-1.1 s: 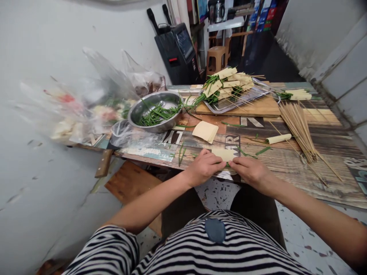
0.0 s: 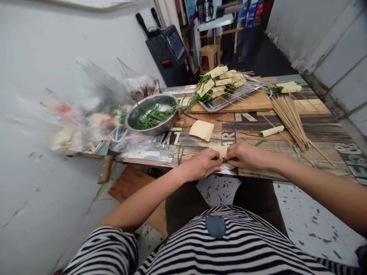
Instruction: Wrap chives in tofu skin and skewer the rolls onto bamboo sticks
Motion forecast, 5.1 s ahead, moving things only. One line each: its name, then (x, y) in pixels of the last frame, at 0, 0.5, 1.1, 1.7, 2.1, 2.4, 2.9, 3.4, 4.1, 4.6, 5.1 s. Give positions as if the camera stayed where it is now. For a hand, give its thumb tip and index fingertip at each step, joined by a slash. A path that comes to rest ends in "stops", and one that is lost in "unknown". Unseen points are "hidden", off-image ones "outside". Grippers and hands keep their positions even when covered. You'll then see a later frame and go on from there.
left hand: (221, 170)/(221, 165) (224, 165)/(220, 164) (225, 163)/(224, 161) (223, 159)/(224, 162) (222, 159)/(223, 155) (221, 163)/(221, 161) (224, 159)/(221, 163) (222, 160)/(221, 162) (222, 159)/(219, 163) (221, 160)/(221, 158) (219, 157)/(217, 160)
right hand: (229, 161)/(230, 166) (228, 169)/(232, 167) (227, 160)/(232, 165) (226, 162)/(226, 160) (224, 159)/(226, 163) (226, 159)/(224, 161) (226, 163)/(227, 163) (224, 159)/(230, 164) (224, 159)/(228, 161) (226, 159)/(229, 163) (224, 157)/(227, 160)

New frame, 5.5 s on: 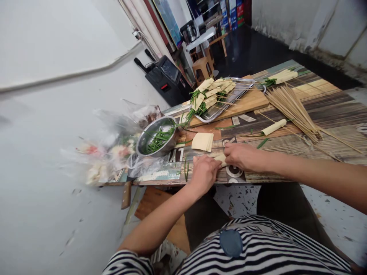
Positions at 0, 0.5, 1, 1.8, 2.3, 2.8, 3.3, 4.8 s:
tofu skin sheet: (220, 158) (221, 158) (220, 155) (226, 152) (248, 132) (252, 129) (252, 129) (265, 128)
bamboo skewer with tofu roll: (274, 127) (274, 127) (274, 127) (274, 127) (281, 144) (279, 150) (275, 148) (269, 131)
left hand: (221, 165)/(222, 168) (219, 163)/(219, 167) (221, 161)/(220, 163) (226, 156)/(224, 157) (247, 135)/(242, 140) (250, 133)/(246, 138) (250, 133)/(246, 138) (236, 140)/(239, 139)
right hand: (227, 163)/(234, 167) (228, 165)/(228, 164) (226, 157)/(231, 160) (282, 143)/(282, 145) (314, 158)/(306, 156) (314, 166)/(306, 167) (309, 163)/(303, 166) (257, 144)/(255, 141)

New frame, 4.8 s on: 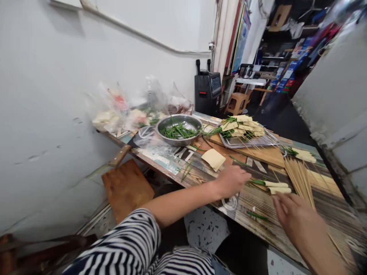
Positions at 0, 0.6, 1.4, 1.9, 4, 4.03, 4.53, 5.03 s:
tofu skin sheet: (213, 159) (211, 154) (214, 156) (214, 157) (214, 183) stops
bunch of green chives: hidden hidden hidden hidden (183, 126) (182, 122) (181, 110) (177, 98)
left hand: (246, 178)/(247, 178) (203, 164)/(206, 161) (207, 160)/(206, 162) (208, 158)/(206, 161) (176, 168)/(180, 165) (176, 168)/(180, 165) (163, 131)/(167, 129) (176, 100)/(184, 103)
right hand: (263, 193)/(261, 189) (213, 163)/(214, 168) (214, 164)/(215, 167) (215, 161)/(216, 164) (185, 128)/(187, 128) (184, 126)/(187, 127) (181, 113)/(185, 113) (173, 99)/(177, 100)

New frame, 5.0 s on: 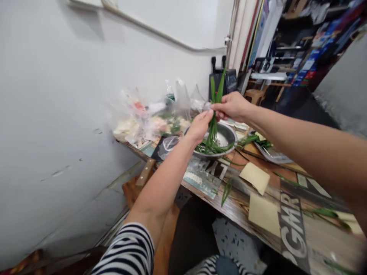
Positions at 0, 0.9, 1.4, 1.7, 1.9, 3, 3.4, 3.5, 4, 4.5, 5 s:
bunch of green chives: (216, 107) (216, 112) (216, 111) (214, 122) (221, 124) (273, 125) (287, 138) (284, 141) (300, 182) (299, 197) (270, 221)
left hand: (214, 109)/(222, 112) (214, 121)/(216, 126) (218, 126)/(219, 130) (217, 131)/(218, 126) (221, 128)/(218, 123) (260, 125)/(258, 120) (222, 126)/(225, 118) (220, 124)/(222, 116) (323, 174)/(311, 185) (298, 201)/(290, 206) (269, 221)/(266, 221)
right hand: (211, 108)/(217, 109) (212, 118)/(214, 118) (214, 119)/(220, 125) unknown

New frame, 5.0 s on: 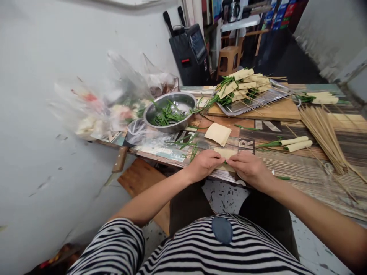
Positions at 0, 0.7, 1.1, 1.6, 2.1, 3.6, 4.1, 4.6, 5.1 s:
left hand: (223, 162)/(225, 164) (220, 173)/(223, 163) (223, 165)/(223, 164) (220, 161)/(224, 156) (223, 165)/(227, 162) (225, 163)/(224, 162) (225, 164)/(223, 163) (225, 162)/(222, 163) (226, 160)/(220, 165)
right hand: (231, 166)/(225, 166) (229, 171)/(230, 172) (228, 168)/(229, 169) (229, 161)/(230, 166) (230, 161)/(228, 165) (226, 160)/(230, 166) (232, 160)/(233, 165) (232, 160)/(231, 165) (229, 160)/(229, 162)

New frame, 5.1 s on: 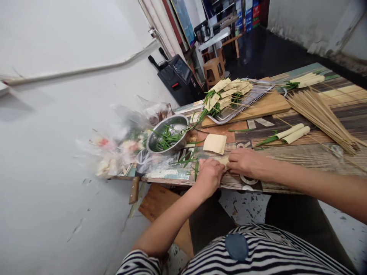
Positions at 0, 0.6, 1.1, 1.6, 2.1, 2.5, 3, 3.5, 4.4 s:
tofu skin sheet: (290, 131) (290, 131) (290, 131) (290, 131) (290, 131) (290, 131) (290, 131) (301, 145) (297, 145)
bunch of green chives: (270, 140) (270, 140) (270, 140) (270, 140) (270, 140) (270, 140) (270, 140) (275, 152) (272, 154)
bamboo skewer with tofu roll: (296, 135) (296, 135) (296, 135) (296, 135) (296, 135) (296, 135) (296, 135) (307, 150) (303, 150)
tofu skin sheet: (224, 161) (223, 160) (221, 160) (221, 158) (224, 157) (227, 158) (243, 154) (270, 123) (279, 127)
left hand: (226, 168)/(223, 174) (224, 166)/(224, 169) (224, 166)/(224, 167) (224, 163)/(223, 163) (227, 162)/(224, 162) (231, 165)/(228, 165) (240, 156)/(239, 162) (269, 127)/(268, 130) (280, 128)/(275, 133)

